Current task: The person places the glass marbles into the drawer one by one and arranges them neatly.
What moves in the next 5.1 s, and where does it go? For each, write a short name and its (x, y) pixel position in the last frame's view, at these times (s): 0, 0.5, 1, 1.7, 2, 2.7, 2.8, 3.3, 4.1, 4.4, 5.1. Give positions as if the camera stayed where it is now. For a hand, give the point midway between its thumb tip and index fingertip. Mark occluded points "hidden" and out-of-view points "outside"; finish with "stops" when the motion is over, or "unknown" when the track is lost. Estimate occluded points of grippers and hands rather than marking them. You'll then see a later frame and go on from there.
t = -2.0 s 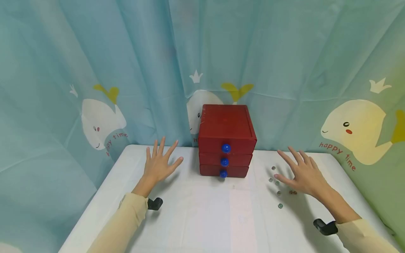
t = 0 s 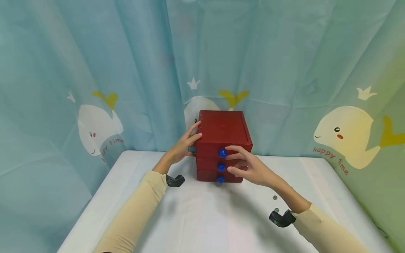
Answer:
red drawer with blue knob: (223, 150) (223, 150) (223, 151) (223, 152) (224, 154) (225, 159) (225, 160) (224, 164) (225, 171) stops
right hand: (227, 160) (222, 157) (221, 155) (222, 158) (223, 162) (224, 173) (224, 175) (223, 185) (225, 199) (224, 200) (238, 208)

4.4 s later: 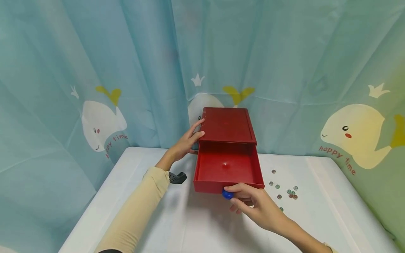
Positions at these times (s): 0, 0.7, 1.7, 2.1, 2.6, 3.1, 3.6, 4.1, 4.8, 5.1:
right hand: (228, 199) (242, 207) (283, 198) (283, 207) (281, 211) (284, 211) (283, 211) (283, 211) (283, 210) (284, 207)

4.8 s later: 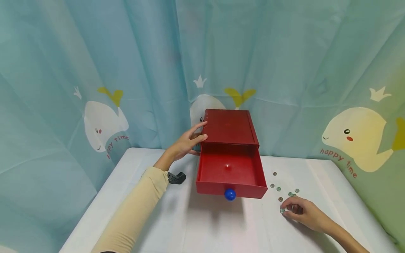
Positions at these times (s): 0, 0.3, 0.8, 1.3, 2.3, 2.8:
pale green glass marble: (282, 211) (284, 206) (287, 190) (293, 169) (280, 147) (266, 136)
right hand: (285, 212) (286, 209) (290, 193) (294, 174) (283, 151) (269, 139)

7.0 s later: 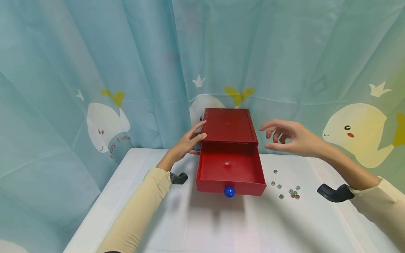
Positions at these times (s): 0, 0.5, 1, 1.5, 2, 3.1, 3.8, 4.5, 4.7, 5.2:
right hand: (264, 141) (287, 150) (300, 162) (303, 177) (302, 188) (298, 197) (298, 197) (298, 198) (298, 198) (301, 196)

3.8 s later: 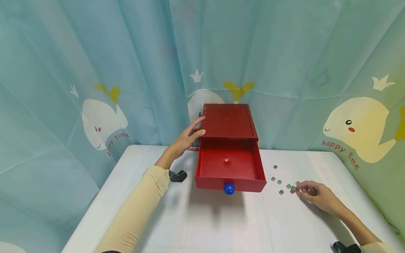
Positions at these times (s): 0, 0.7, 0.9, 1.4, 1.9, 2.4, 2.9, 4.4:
reddish-brown glass marble: (297, 191) (298, 191) (297, 191) (300, 189) (304, 176) (302, 157) (300, 136) (239, 128)
right hand: (298, 193) (298, 193) (298, 193) (301, 191) (306, 179) (305, 160) (303, 141) (241, 132)

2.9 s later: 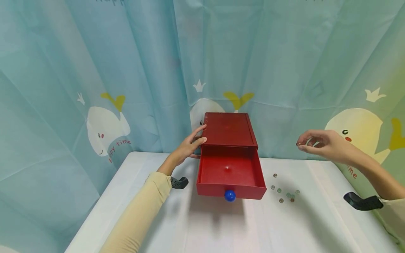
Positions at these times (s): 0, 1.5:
reddish-brown glass marble: (298, 144) (239, 136)
right hand: (301, 149) (241, 140)

